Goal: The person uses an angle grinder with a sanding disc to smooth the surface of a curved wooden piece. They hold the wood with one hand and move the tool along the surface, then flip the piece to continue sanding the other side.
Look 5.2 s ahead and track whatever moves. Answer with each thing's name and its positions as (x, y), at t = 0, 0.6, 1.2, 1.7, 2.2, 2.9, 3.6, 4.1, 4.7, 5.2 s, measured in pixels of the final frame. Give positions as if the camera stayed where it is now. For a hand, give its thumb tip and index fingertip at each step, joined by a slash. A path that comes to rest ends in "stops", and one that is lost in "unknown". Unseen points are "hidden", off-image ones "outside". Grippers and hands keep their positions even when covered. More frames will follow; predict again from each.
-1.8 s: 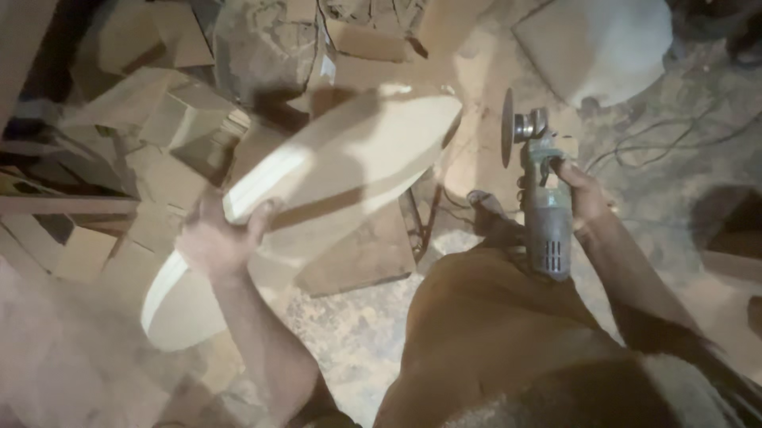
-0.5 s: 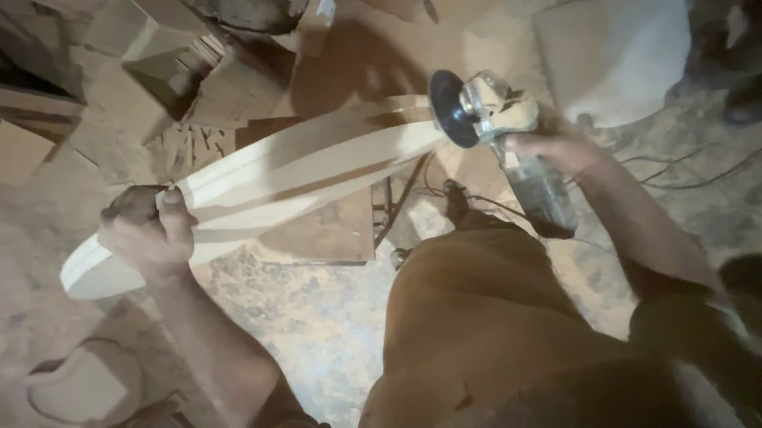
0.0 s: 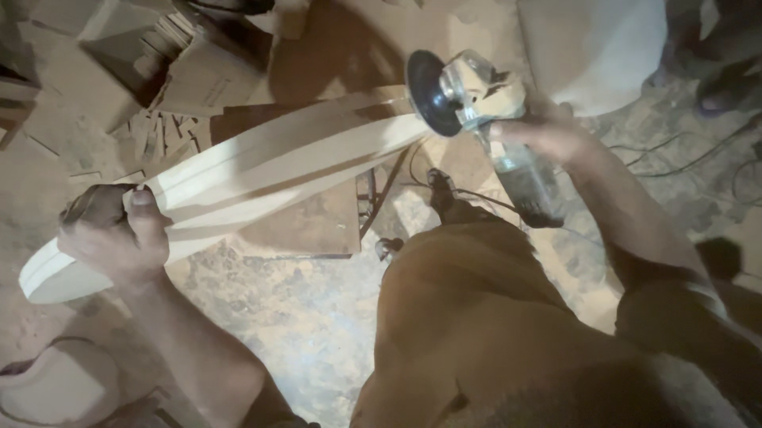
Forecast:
oval wooden board: (236, 193) (263, 185) (260, 187) (247, 192) (235, 190) (232, 199) (233, 198) stops
angle grinder with sanding disc: (505, 138) (503, 164) (487, 166) (497, 136) (505, 125) (509, 128) (515, 125) (517, 126) (496, 107) (510, 121)
left hand: (136, 193)/(146, 211) (123, 198)/(130, 203) (117, 204)/(126, 211) (128, 201)/(142, 211) (133, 198)/(148, 212) (146, 193)/(146, 204) (146, 185)/(151, 196) (145, 186)/(150, 199) (147, 183)/(149, 195) (144, 187)/(148, 192)
right hand: (491, 134)/(488, 82) (512, 131)/(490, 133) (481, 143)/(470, 126) (486, 124)/(482, 93) (488, 117)/(489, 71) (492, 122)/(480, 79) (498, 121)/(487, 71) (498, 125)/(484, 72) (471, 118)/(454, 58) (492, 123)/(485, 64)

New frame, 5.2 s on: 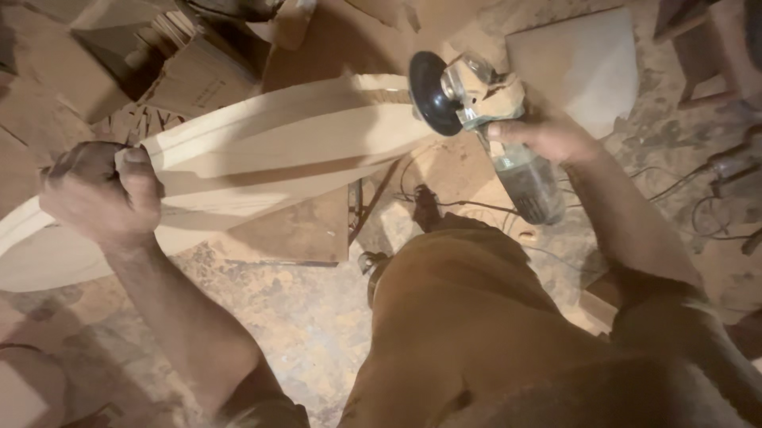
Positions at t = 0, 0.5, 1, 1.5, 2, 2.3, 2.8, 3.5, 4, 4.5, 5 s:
oval wooden board: (221, 176) (219, 176) (220, 176) (217, 176) (213, 176) (216, 175) (218, 173) (237, 169) (232, 172) (224, 178) (224, 174)
angle grinder with sanding disc: (505, 137) (500, 119) (513, 112) (510, 136) (491, 91) (508, 94) (516, 123) (499, 161) (475, 157) (489, 147) (496, 148)
left hand: (128, 155)/(129, 164) (140, 139)/(135, 160) (135, 143)/(134, 163) (140, 139)/(137, 159) (140, 138)/(135, 159) (137, 138)/(134, 162) (130, 143)/(132, 158) (111, 148)/(119, 151) (109, 152)/(115, 158) (128, 148)/(128, 164) (137, 148)/(130, 168)
right hand: (488, 135)/(484, 81) (478, 116)/(473, 74) (482, 116)/(478, 65) (495, 120)/(493, 80) (453, 103)/(429, 32) (475, 103)/(455, 29) (490, 120)/(476, 70) (486, 137)/(493, 109) (474, 120)/(456, 124) (489, 110)/(470, 117) (495, 112)/(477, 114)

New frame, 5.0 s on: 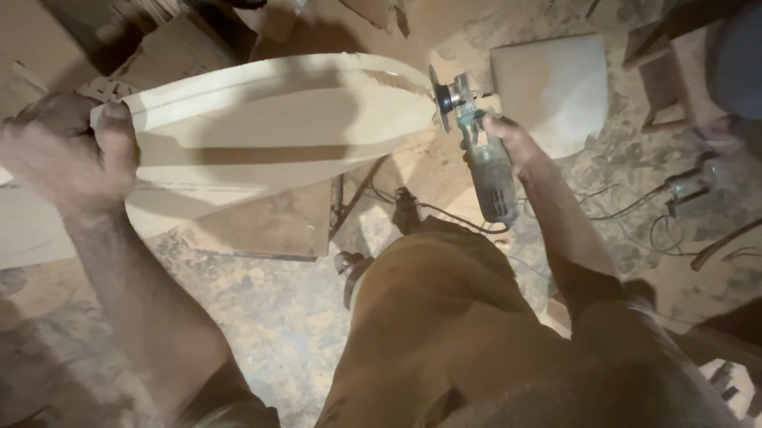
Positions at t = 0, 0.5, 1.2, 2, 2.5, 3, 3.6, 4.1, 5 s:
oval wooden board: (205, 155) (205, 155) (216, 146) (221, 146) (216, 144) (218, 145) (208, 143) (207, 147) (216, 151)
angle grinder with sanding disc: (481, 151) (487, 140) (468, 162) (470, 137) (473, 119) (486, 146) (498, 146) (496, 109) (519, 128)
left hand: (111, 116)/(100, 139) (96, 109)/(104, 135) (61, 117)/(68, 121) (71, 107)/(78, 117) (89, 105)/(96, 123) (88, 108)/(93, 122) (113, 103)/(112, 112) (116, 93)/(109, 105) (102, 109)/(98, 124)
right hand: (483, 116)/(464, 118) (481, 117)/(474, 90) (465, 134)/(457, 120) (455, 117)/(448, 78) (453, 104)/(456, 57) (469, 121)/(472, 85) (482, 130)/(489, 84) (459, 97)/(450, 28) (491, 118)/(482, 58)

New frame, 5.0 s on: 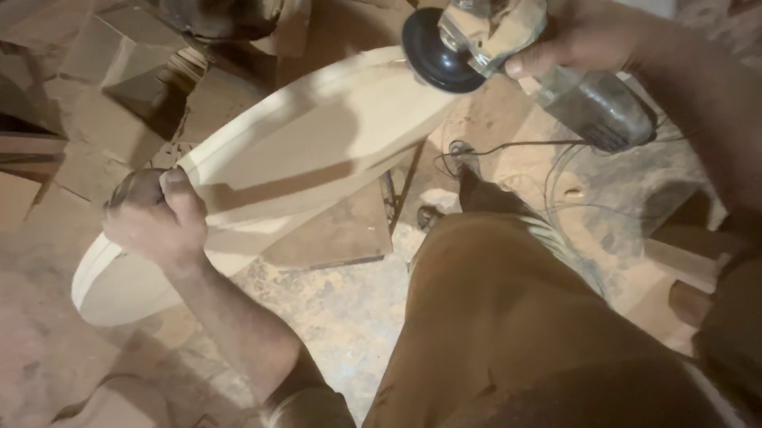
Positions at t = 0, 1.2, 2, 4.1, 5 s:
angle grinder with sanding disc: (542, 74) (532, 60) (538, 97) hidden (527, 113)
left hand: (173, 175)/(174, 187) (170, 175)/(172, 187) (156, 188)/(164, 193) (161, 188)/(169, 193) (160, 181)/(166, 190)
right hand: (507, 74)/(484, 13) (488, 73)/(470, 32) (516, 92)/(496, 47) unknown

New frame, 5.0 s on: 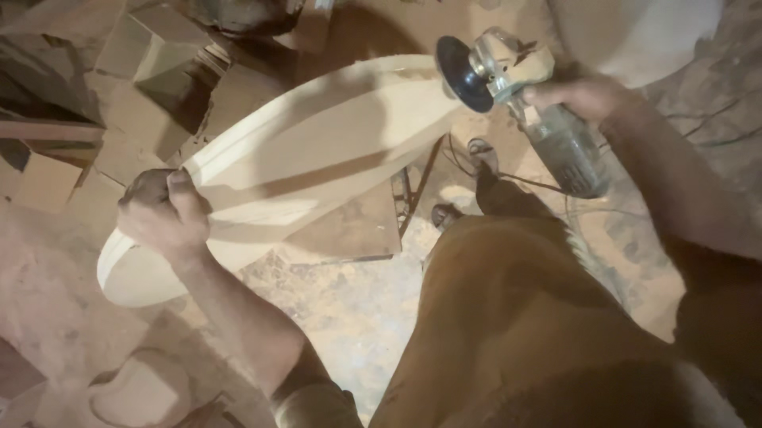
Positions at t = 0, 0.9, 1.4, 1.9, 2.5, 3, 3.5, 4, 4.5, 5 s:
oval wooden board: (279, 176) (275, 183) (280, 180) (277, 180) (282, 180) (286, 176) (291, 172) (300, 169) (306, 172) (294, 176)
angle grinder with sanding disc: (538, 112) (543, 74) (554, 92) (545, 116) hidden hidden (558, 91) (528, 155) (507, 152) (507, 143)
left hand: (176, 175)/(183, 182) (181, 180)/(187, 184) (177, 187)/(184, 190) (176, 179)/(183, 183) (176, 172)/(184, 173) (172, 175)/(179, 176) (166, 182)/(176, 188) (159, 189)/(171, 182) (180, 167)/(181, 186) (189, 172)/(191, 191)
right hand: (524, 102)/(510, 54) (502, 89)/(487, 55) (527, 104)/(516, 67) (525, 101)/(527, 61) unknown

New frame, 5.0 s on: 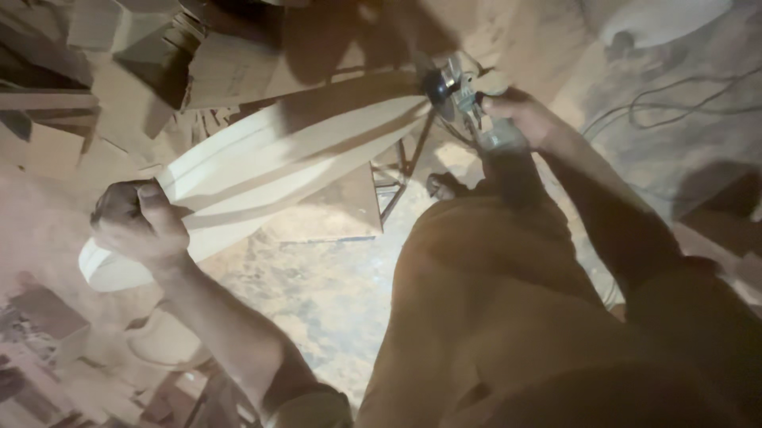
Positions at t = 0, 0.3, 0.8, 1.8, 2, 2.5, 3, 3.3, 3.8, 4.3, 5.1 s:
oval wooden board: (260, 176) (248, 181) (240, 186) (244, 180) (244, 177) (246, 178) (241, 181) (236, 183) (240, 177) (244, 174) (223, 188)
angle grinder with sanding disc: (492, 125) (498, 109) (510, 103) (523, 87) (519, 85) (519, 78) (533, 95) (495, 79) (517, 69) (537, 73) (517, 84)
left hand: (146, 187)/(157, 198) (152, 187)/(168, 194) (165, 178)/(176, 192) (182, 172)/(182, 190) (181, 171)/(184, 188) (180, 169)/(182, 195) (168, 168)/(177, 188) (165, 163)/(169, 181) (166, 161)/(171, 180) (170, 168)/(174, 190) (164, 145)/(165, 151)
right hand: (482, 102)/(472, 84) (490, 93)/(479, 70) (500, 86)/(491, 66) (508, 75)/(504, 42) (506, 79)/(501, 42) (504, 77)/(498, 31) (513, 83)/(519, 44) (479, 91)/(451, 23) (489, 82)/(467, 7) (514, 79)/(507, 6) (499, 80)/(482, 27)

